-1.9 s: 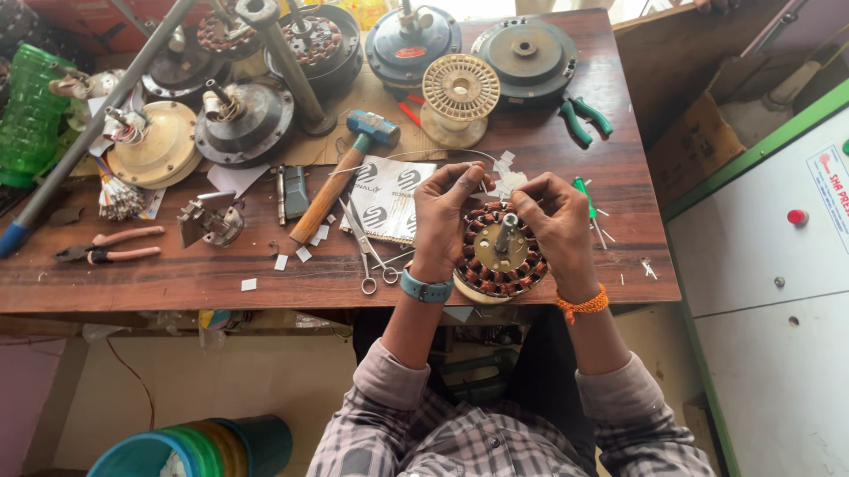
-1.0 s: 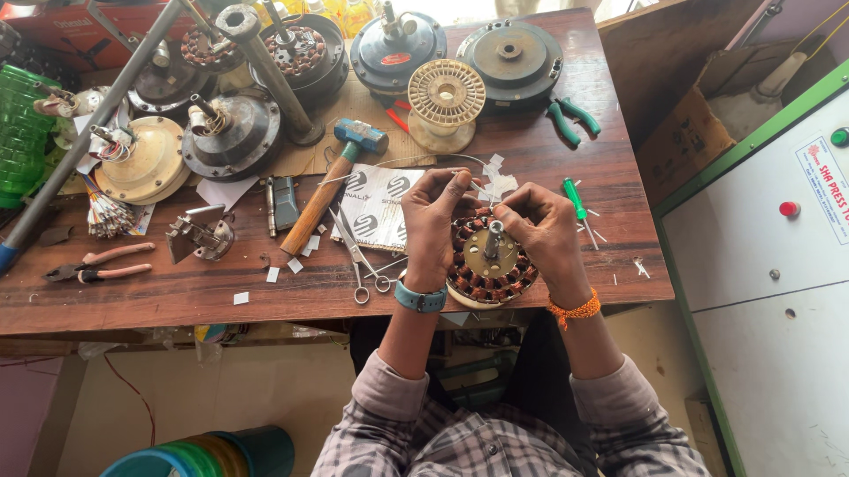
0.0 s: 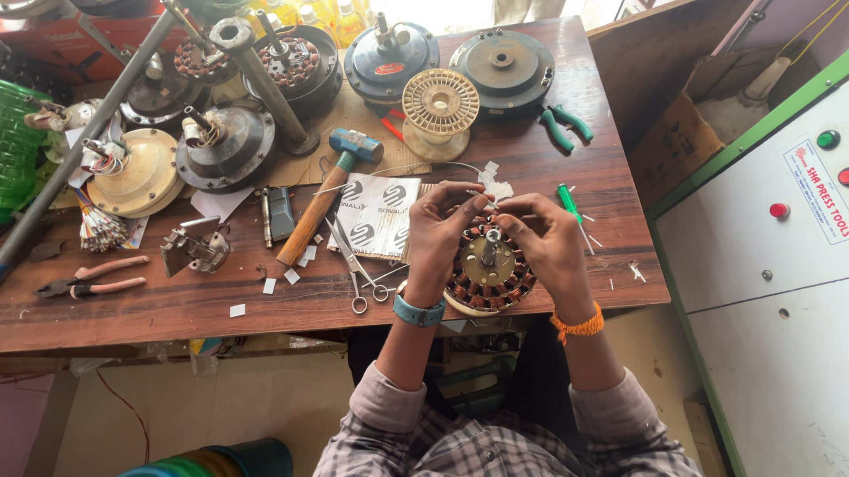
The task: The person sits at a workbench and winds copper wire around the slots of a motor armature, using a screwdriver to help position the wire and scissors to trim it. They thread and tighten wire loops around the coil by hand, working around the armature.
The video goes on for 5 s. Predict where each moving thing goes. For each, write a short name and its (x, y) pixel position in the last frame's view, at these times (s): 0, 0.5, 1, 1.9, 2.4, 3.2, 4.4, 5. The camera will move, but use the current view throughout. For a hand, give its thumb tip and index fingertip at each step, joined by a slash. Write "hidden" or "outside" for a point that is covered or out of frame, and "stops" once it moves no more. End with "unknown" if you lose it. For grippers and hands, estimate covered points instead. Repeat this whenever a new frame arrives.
short thin white wire sleeve: (488, 199) (489, 202) (496, 206) (494, 202) (496, 207) (487, 207) hidden (482, 272)
left hand: (482, 200)/(482, 188) (493, 207)/(488, 193) (500, 212)/(498, 200) (498, 209)/(497, 196) (499, 212)/(500, 204) (491, 214)/(486, 202) (477, 196)/(478, 187) (487, 283)/(484, 255)
right hand: (499, 216)/(499, 207) (502, 217)/(502, 208) (506, 220)/(501, 214) (512, 224)/(512, 224) (508, 226)/(507, 218) (508, 231)/(502, 227) (510, 269)/(514, 260) (560, 270)/(556, 264)

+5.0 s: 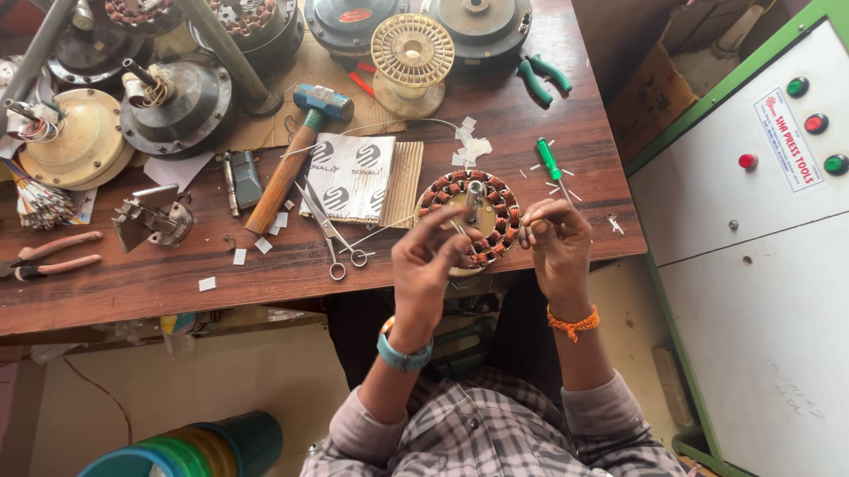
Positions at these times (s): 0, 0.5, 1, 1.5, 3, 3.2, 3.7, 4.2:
copper-wound motor armature: (468, 219) (461, 218) (439, 209) stops
short thin white wire sleeve: (459, 229) (441, 235) (424, 240) (437, 240) (444, 254) (450, 260) (442, 261) (439, 250)
left hand: (465, 240)/(461, 212) (437, 213)/(438, 201) (413, 236)/(421, 224) (418, 234)/(426, 230) (443, 255)/(445, 245) (451, 261)/(447, 248) (446, 253)/(443, 247) (451, 246)/(446, 236)
right hand: (538, 224)/(534, 219) (508, 248)/(497, 243) (451, 253)/(456, 247) (463, 254)/(468, 243) (467, 250)/(472, 242) (469, 254)/(471, 245) (471, 245)/(475, 236) (470, 236)/(473, 226)

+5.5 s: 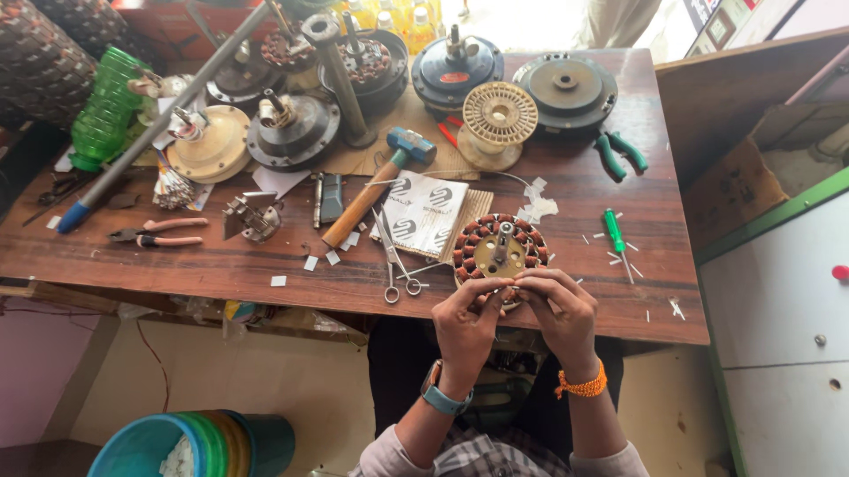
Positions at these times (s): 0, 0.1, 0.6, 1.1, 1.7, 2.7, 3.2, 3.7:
short thin white wire sleeve: (488, 293) (492, 294) hidden hidden (499, 264) (491, 287) (487, 299) (510, 292)
left hand: (506, 292)/(505, 278) (507, 291)/(507, 278) (496, 280)/(494, 270) (497, 273)/(496, 260) (499, 279)/(499, 261) (511, 276)/(514, 267) (494, 306)/(493, 288) (512, 305)/(514, 289)
right hand: (521, 289)/(522, 279) (521, 290)/(522, 280) (516, 285)/(517, 277) (515, 282)/(518, 278) (522, 287)/(529, 289) (550, 288)/(543, 285) (553, 286)/(551, 277) (521, 301)/(526, 278)

